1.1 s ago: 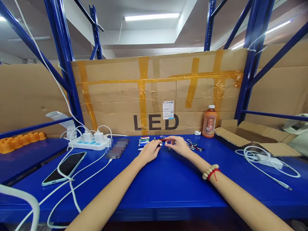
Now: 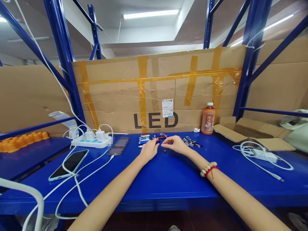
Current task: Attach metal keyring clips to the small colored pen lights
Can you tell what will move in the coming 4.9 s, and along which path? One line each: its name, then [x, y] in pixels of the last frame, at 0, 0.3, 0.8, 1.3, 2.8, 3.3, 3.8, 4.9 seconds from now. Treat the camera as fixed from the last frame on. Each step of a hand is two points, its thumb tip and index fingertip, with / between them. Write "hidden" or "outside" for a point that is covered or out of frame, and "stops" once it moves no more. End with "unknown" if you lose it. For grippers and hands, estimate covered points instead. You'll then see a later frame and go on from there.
purple pen light: [157, 142] [158, 142] [159, 142] [160, 142] [164, 142] [164, 142] [169, 137] [164, 137]
right hand: [162, 146]/[162, 145] [164, 152]/[164, 150] [167, 137]/[166, 137] [163, 141]/[162, 140] [168, 138]/[165, 135] [167, 139]/[164, 135] [168, 136]/[166, 132] [168, 141]/[169, 141]

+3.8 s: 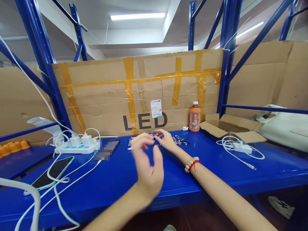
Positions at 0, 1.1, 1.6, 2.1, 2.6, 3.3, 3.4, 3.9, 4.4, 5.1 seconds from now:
purple pen light: [157, 137] [152, 137] [152, 142] [153, 143] [152, 143] [154, 142] [154, 142] [154, 141] [151, 140] [154, 143]
small metal pen light end cap: [155, 148] [155, 148] [155, 146] hidden hidden hidden hidden hidden [151, 136] [154, 141]
right hand: [155, 136]/[154, 132] [156, 141]/[157, 140] [157, 146]/[157, 146] [155, 146]/[156, 147] [154, 149]/[153, 149] [155, 148]/[158, 149] [156, 148]/[158, 149] [154, 148]/[155, 149] [154, 136]/[154, 137] [155, 143]/[158, 144]

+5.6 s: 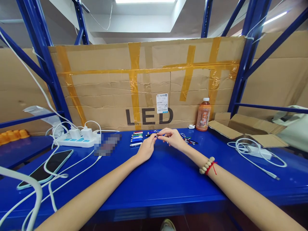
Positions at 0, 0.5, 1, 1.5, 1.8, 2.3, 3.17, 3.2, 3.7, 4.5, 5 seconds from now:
purple pen light: [155, 137] [159, 142] [158, 141] [158, 139] [158, 138] [156, 136] [159, 142] [159, 143] [157, 141] stops
small metal pen light end cap: [157, 137] [161, 142] [160, 141] [159, 139] [159, 138] [158, 136] [161, 142] [161, 142] [160, 140] stops
left hand: [156, 138]/[159, 138] [159, 144]/[161, 146] [158, 142]/[161, 142] [158, 141]/[162, 138] [158, 141]/[161, 137] [155, 137]/[159, 138] [160, 144]/[160, 145] [160, 144]/[160, 145] [159, 143]/[158, 143] [158, 141]/[161, 137] [158, 141]/[161, 140]
right hand: [158, 137]/[156, 135] [161, 143]/[162, 144] [159, 143]/[162, 143] [159, 141]/[161, 142] [159, 139]/[161, 142] [159, 137]/[157, 134] [161, 145]/[165, 144] [161, 145]/[165, 144] [159, 142]/[163, 143] [157, 138]/[161, 141] [161, 141]/[160, 140]

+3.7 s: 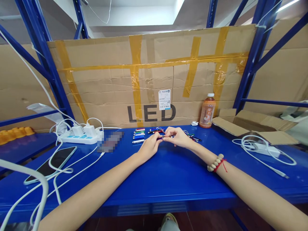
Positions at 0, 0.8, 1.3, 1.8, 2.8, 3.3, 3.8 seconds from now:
left hand: [161, 140]/[161, 140] [161, 138]/[163, 134] [161, 138]/[164, 137] [162, 141]/[166, 140] [161, 141]/[164, 138] [162, 141]/[164, 139] [160, 139]/[164, 136]

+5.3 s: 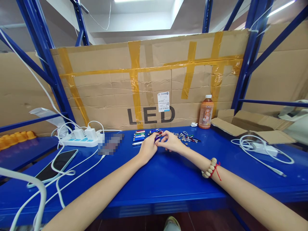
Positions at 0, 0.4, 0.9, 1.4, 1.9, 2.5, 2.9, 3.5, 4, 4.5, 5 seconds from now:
purple pen light: [158, 137] [158, 137] [157, 135] [155, 136] [152, 135] [152, 135] [152, 134] [150, 135] [154, 136] [155, 137] [156, 139]
left hand: [158, 140]/[161, 136] [158, 140]/[160, 137] [158, 137]/[159, 135] [161, 138]/[157, 136] [159, 140]/[154, 132] [157, 139]/[154, 132] [158, 139]/[153, 132] [156, 137]/[153, 133] [158, 139]/[157, 136] stops
right hand: [156, 144]/[161, 138] [157, 143]/[160, 137] [160, 133]/[163, 134] [173, 134]/[173, 133] [157, 145]/[152, 142] [158, 145]/[151, 142] [158, 143]/[152, 143] [169, 137]/[160, 131] [189, 131]/[183, 128] [189, 134]/[186, 133] [183, 136]/[185, 136]

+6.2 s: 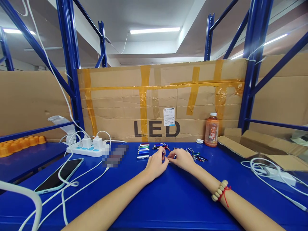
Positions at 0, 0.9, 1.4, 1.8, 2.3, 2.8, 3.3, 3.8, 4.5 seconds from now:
metal keyring clip: [168, 158] [168, 158] [168, 158] [168, 159] [168, 159] [167, 160] [168, 148] [170, 153] [169, 152]
left hand: [165, 158]/[166, 155] [164, 158]/[164, 154] [165, 159]/[166, 155] [166, 160]/[167, 155] [166, 160]/[166, 156] [166, 160]/[166, 156] [166, 153]/[167, 155] [169, 157]/[172, 156] [167, 155]/[169, 153]
right hand: [169, 158]/[169, 160] [167, 158]/[168, 159] [168, 158]/[169, 160] [168, 158]/[168, 158] [168, 159]/[168, 161] [168, 160]/[168, 161] [168, 148]/[168, 148] [169, 153]/[168, 153] [169, 154]/[166, 151]

